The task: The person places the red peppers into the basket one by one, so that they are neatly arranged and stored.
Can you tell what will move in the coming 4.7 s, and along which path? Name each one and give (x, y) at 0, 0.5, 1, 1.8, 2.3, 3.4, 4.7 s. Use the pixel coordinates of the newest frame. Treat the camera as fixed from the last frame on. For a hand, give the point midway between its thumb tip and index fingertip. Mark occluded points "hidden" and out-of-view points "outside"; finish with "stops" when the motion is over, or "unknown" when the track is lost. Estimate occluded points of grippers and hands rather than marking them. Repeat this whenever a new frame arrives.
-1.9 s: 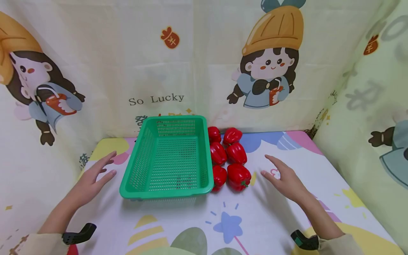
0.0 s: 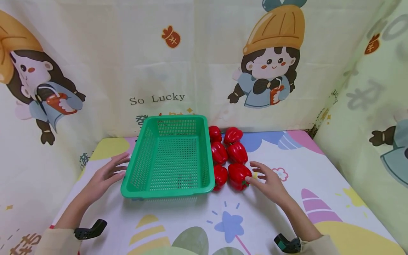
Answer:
red bell pepper: (240, 176) (240, 176) (240, 176) (240, 175) (241, 174) (240, 162) (231, 155)
right hand: (248, 172) (246, 173) (244, 173) (241, 173) (244, 172) (245, 160) (235, 153)

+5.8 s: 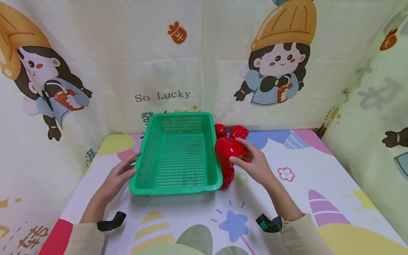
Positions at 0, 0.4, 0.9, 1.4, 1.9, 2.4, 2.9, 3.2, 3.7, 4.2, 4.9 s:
red bell pepper: (229, 152) (226, 151) (223, 150) (220, 150) (217, 150) (210, 150) (208, 150) (207, 150) (203, 152) (201, 152) (200, 152)
right hand: (234, 150) (231, 150) (228, 148) (225, 148) (222, 148) (214, 147) (211, 147) (210, 148) (206, 149) (204, 149) (201, 149)

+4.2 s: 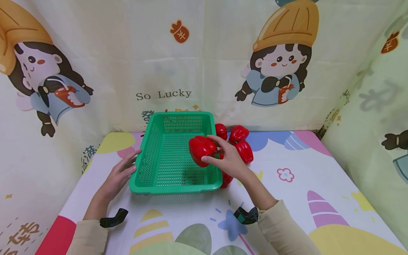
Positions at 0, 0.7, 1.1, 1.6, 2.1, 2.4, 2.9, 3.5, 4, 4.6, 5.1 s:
red bell pepper: (202, 151) (200, 151) (200, 151) (200, 152) (199, 154) (191, 171) stops
right hand: (205, 148) (202, 148) (201, 149) (200, 149) (198, 151) (198, 151) (199, 151) (204, 151) (207, 151) (214, 150) (226, 152)

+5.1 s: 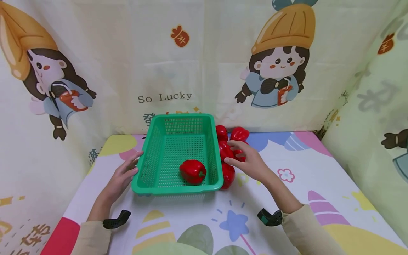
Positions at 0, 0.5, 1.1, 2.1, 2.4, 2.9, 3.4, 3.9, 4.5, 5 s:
right hand: (226, 153) (232, 157) (233, 163) (232, 169) (232, 170) (230, 171) stops

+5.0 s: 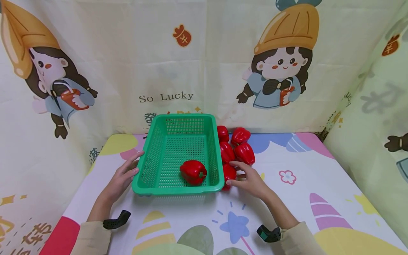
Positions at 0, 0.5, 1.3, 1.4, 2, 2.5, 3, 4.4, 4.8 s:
red bell pepper: (229, 176) (229, 175) (231, 172) (231, 171) (233, 166) (236, 161) (238, 157) (232, 149) (229, 149)
right hand: (229, 174) (231, 173) (234, 170) (234, 170) (236, 164) (242, 159) (244, 154) (241, 145) (237, 146)

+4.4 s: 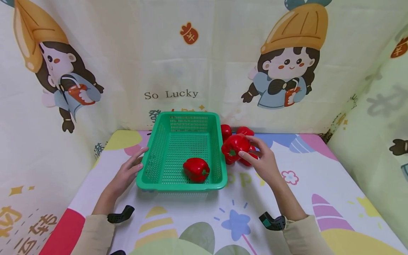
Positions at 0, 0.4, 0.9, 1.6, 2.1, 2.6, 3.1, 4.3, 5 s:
red bell pepper: (236, 148) (233, 148) (229, 148) (225, 149) (222, 148) (219, 148) (219, 148) (213, 147) (209, 148)
right hand: (244, 145) (241, 145) (237, 146) (233, 146) (229, 145) (225, 145) (225, 145) (219, 145) (213, 146)

